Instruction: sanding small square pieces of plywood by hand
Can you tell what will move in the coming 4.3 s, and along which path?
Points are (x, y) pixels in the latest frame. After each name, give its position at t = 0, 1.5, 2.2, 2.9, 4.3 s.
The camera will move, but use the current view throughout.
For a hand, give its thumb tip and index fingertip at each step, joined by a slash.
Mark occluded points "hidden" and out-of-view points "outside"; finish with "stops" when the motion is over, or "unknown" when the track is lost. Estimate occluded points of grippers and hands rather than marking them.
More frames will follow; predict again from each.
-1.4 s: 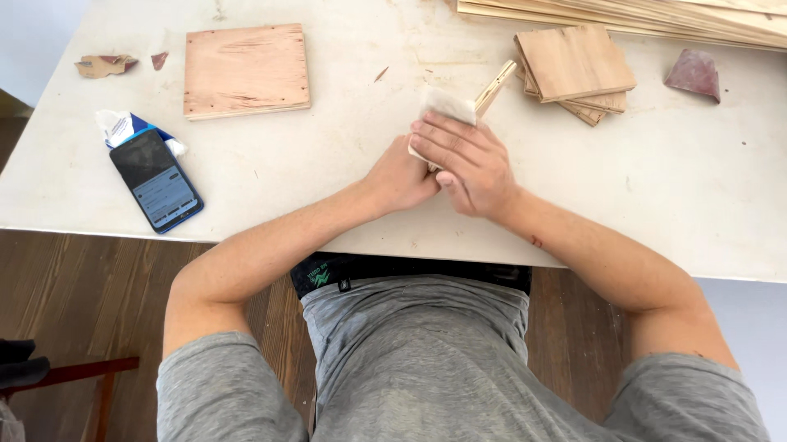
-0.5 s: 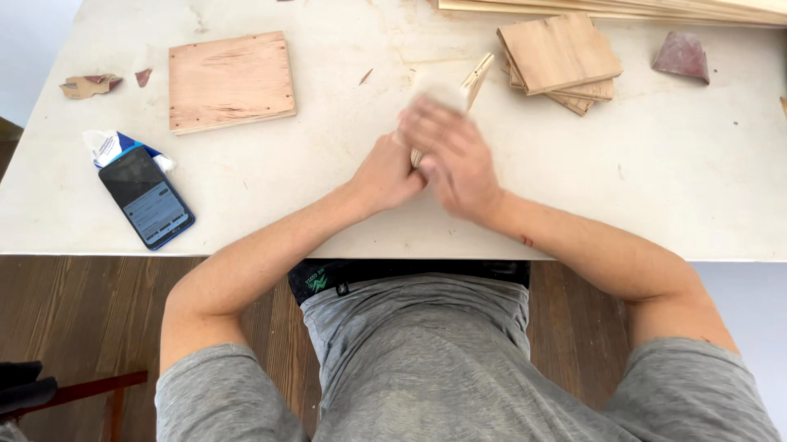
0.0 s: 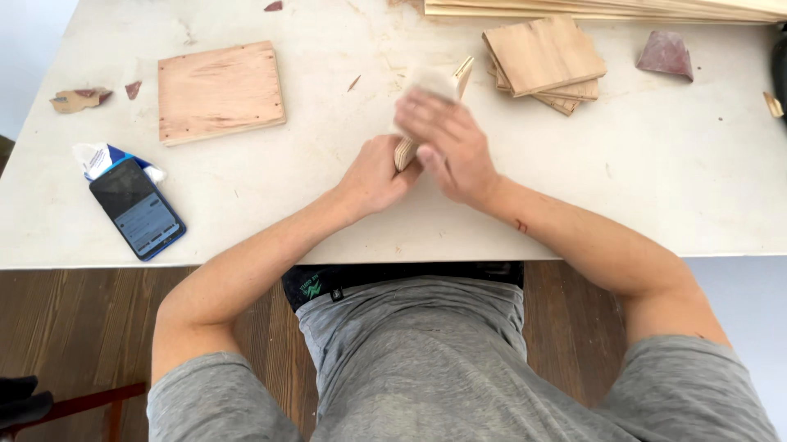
small square plywood piece: (435, 115) (436, 142) (437, 128) stops
folded pale sandpaper sheet: (428, 98) (486, 73) (477, 65) (450, 91) (450, 91)
left hand: (422, 157)/(410, 169) (386, 214)/(436, 129) (429, 158)/(423, 151) (431, 157)/(432, 146) (430, 155)/(429, 151)
right hand: (421, 152)/(394, 115) (501, 86)/(461, 90) (450, 113)/(435, 75) (430, 144)/(407, 115) (430, 147)/(411, 103)

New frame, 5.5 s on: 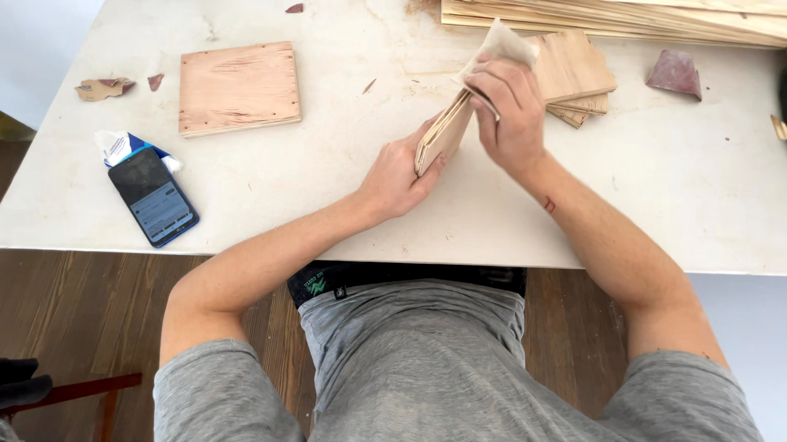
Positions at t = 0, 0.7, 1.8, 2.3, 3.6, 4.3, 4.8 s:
small square plywood piece: (450, 128) (452, 131) (454, 131) (452, 127) (438, 150) (441, 134) (445, 134)
folded pale sandpaper sheet: (498, 61) (470, 106) (508, 61) (511, 49) (487, 92) (491, 71) (508, 54)
left hand: (441, 156)/(448, 112) (441, 160)/(441, 151) (439, 162)/(451, 120) (444, 156)/(449, 114) (437, 174)/(450, 134) (425, 153)/(437, 130) (429, 156)/(442, 124)
right hand: (474, 96)/(468, 78) (448, 145)/(441, 124) (485, 102)/(474, 82) (490, 84)/(479, 69) (471, 123)/(463, 107) (479, 100)/(456, 85) (472, 88)/(467, 66)

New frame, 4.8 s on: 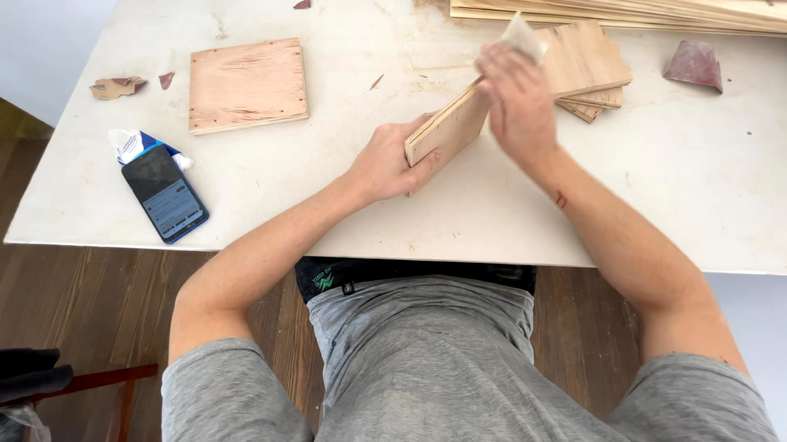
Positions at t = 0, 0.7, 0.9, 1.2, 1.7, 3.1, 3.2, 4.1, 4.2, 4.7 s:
small square plywood piece: (451, 129) (457, 119) (454, 123) (458, 120) (458, 118) (433, 140) (431, 140) (426, 165) (430, 166) (420, 157)
folded pale sandpaper sheet: (516, 47) (448, 105) (509, 51) (449, 105) (451, 110) (499, 70) (485, 83) (482, 82) (496, 77) (463, 124)
left hand: (435, 152)/(448, 119) (436, 154)/(435, 149) (443, 150)/(452, 120) (438, 156)/(435, 153) (437, 155)/(424, 161) (405, 159)/(445, 151) (393, 162)/(441, 150) (442, 172)/(432, 85) (438, 156)/(442, 114) (413, 127)/(423, 106)
right hand: (479, 82)/(474, 59) (430, 149)/(416, 126) (485, 85)/(474, 71) (434, 149)/(419, 129) (440, 151)/(418, 129) (486, 85)/(476, 83) (467, 99)/(454, 91) (467, 97)/(457, 79) (480, 96)/(469, 79) (443, 153)/(441, 120)

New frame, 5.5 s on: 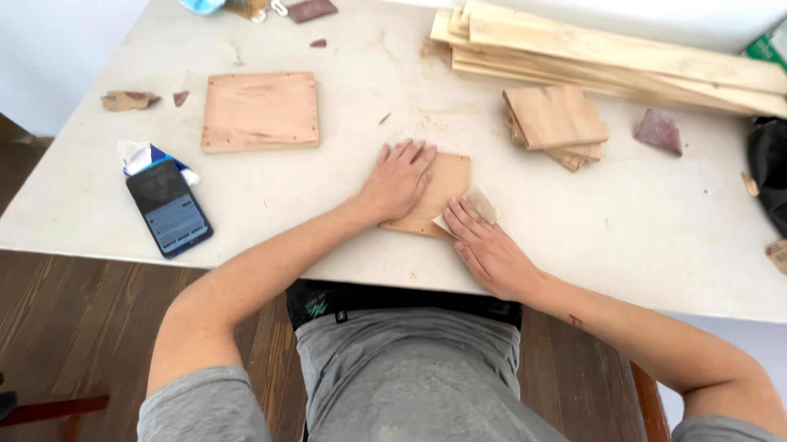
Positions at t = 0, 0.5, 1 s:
folded pale sandpaper sheet: (470, 211) (463, 224) (456, 225)
right hand: (459, 245)/(444, 213) (453, 255)/(436, 222) (448, 257)/(432, 225)

